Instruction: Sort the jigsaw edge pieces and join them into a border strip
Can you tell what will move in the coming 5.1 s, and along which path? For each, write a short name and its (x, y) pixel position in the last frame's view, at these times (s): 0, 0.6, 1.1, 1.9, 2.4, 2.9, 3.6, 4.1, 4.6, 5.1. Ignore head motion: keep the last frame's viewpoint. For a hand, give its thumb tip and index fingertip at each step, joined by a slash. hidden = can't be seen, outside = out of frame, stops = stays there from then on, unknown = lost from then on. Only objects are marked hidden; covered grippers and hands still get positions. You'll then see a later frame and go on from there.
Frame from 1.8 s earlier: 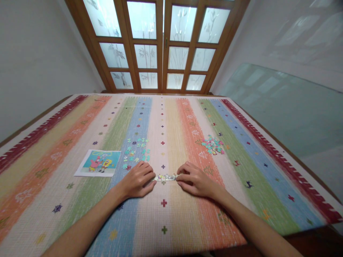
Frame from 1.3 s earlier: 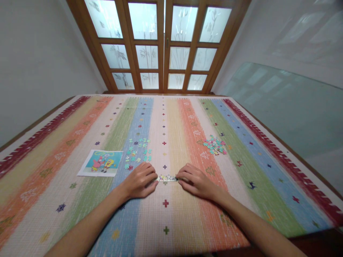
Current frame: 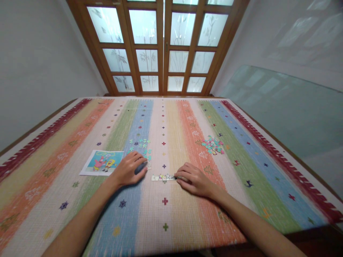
pale green jigsaw piece: hidden (139, 160) (138, 161) (158, 173) (170, 187) (184, 171) (182, 168) (185, 166) stops
left hand: (146, 167)/(148, 164) (137, 161)/(139, 160) (139, 162)/(136, 162) (158, 176)/(156, 173) (170, 191)/(167, 189) (161, 182)/(159, 186) (162, 188)/(155, 196) (149, 168)/(149, 168) stops
right hand: (179, 180)/(175, 179) (182, 179)/(182, 180) (181, 180)/(181, 179) (178, 182)/(176, 181) (173, 191)/(171, 191) (185, 169)/(186, 172) (185, 168)/(186, 170) (186, 166)/(186, 167) (187, 166)/(185, 167) (186, 169)/(184, 170)

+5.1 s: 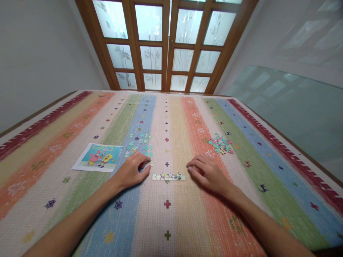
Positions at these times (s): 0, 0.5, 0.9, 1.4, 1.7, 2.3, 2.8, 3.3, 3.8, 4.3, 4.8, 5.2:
pale green jigsaw piece: (188, 166) (188, 166) (188, 166) (188, 166) (188, 166) (188, 166) (188, 166) (188, 166) (190, 165) (190, 167) (190, 172) (190, 172)
pale green jigsaw piece: (151, 163) (154, 168) (166, 177) (176, 189) (177, 192) (187, 177) (185, 177) (184, 176) stops
left hand: (149, 166)/(150, 164) (152, 168)/(153, 169) (165, 178)/(163, 177) (174, 190)/(171, 190) (175, 191)/(172, 191) (157, 179)/(158, 175) (157, 179)/(156, 178) stops
right hand: (191, 168)/(189, 169) (190, 172)/(186, 170) (184, 185)/(180, 177) (180, 196)/(179, 191) (180, 197)/(177, 192) (191, 179)/(196, 183) (190, 179)/(194, 181) (188, 180)/(188, 181) (194, 168)/(191, 167) (195, 170)/(193, 170) (194, 175)/(194, 176) (194, 175)/(192, 174)

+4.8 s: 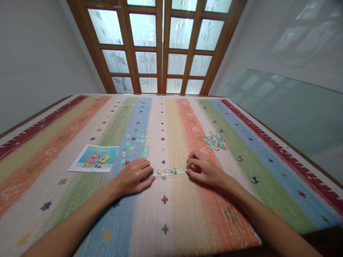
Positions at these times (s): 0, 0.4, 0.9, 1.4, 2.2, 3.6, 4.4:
left hand: (154, 176)/(152, 177) (155, 176)/(152, 178) (154, 176)/(152, 177) (154, 176)/(153, 177) (154, 176)/(153, 177) (156, 178)/(155, 180) (150, 166)/(148, 165)

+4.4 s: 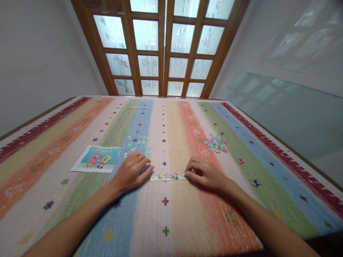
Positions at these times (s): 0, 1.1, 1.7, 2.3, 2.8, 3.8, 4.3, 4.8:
turquoise jigsaw piece: hidden hidden hidden (144, 155) (154, 157) (181, 174) (186, 170) (188, 171)
left hand: (152, 167)/(150, 167) (144, 157)/(146, 153) (144, 157)/(145, 155) (143, 156)/(144, 154) (150, 167)/(155, 159) (161, 183)/(167, 176) (156, 178)/(155, 177) (156, 178)/(155, 178)
right hand: (188, 173)/(189, 176) (192, 164)/(197, 172) (191, 165)/(198, 173) (191, 166)/(197, 174) (189, 169)/(189, 173) (184, 178)/(183, 175) (191, 173)/(190, 173) (191, 172)/(189, 172)

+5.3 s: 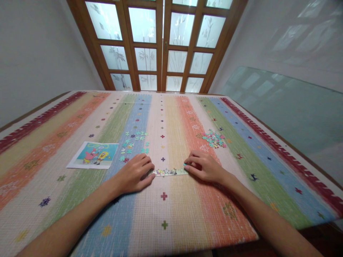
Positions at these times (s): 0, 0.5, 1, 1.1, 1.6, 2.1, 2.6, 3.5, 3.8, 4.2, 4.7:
left hand: (154, 174)/(154, 174) (154, 174)/(154, 174) (154, 174)/(153, 173) (155, 174)/(153, 174) (155, 174)/(154, 175) (155, 175)/(154, 176) (143, 159)/(144, 156) (156, 177)/(156, 178) (155, 177)/(153, 179) (155, 177)/(153, 179) (130, 149)/(132, 149)
right hand: (186, 167)/(186, 167) (186, 166)/(186, 167) (187, 165)/(186, 166) (188, 168)/(186, 166) (187, 174)/(185, 166) stops

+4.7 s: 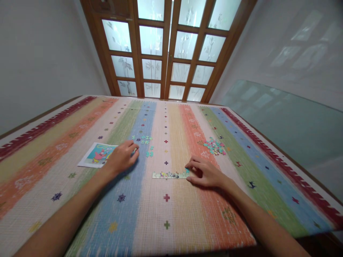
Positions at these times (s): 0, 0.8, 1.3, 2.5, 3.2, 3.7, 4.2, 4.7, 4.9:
turquoise jigsaw piece: hidden (129, 148) (144, 155) (155, 171) stops
left hand: (137, 151)/(138, 152) (129, 148)/(130, 148) (144, 155)/(142, 155) (154, 169)/(153, 172) stops

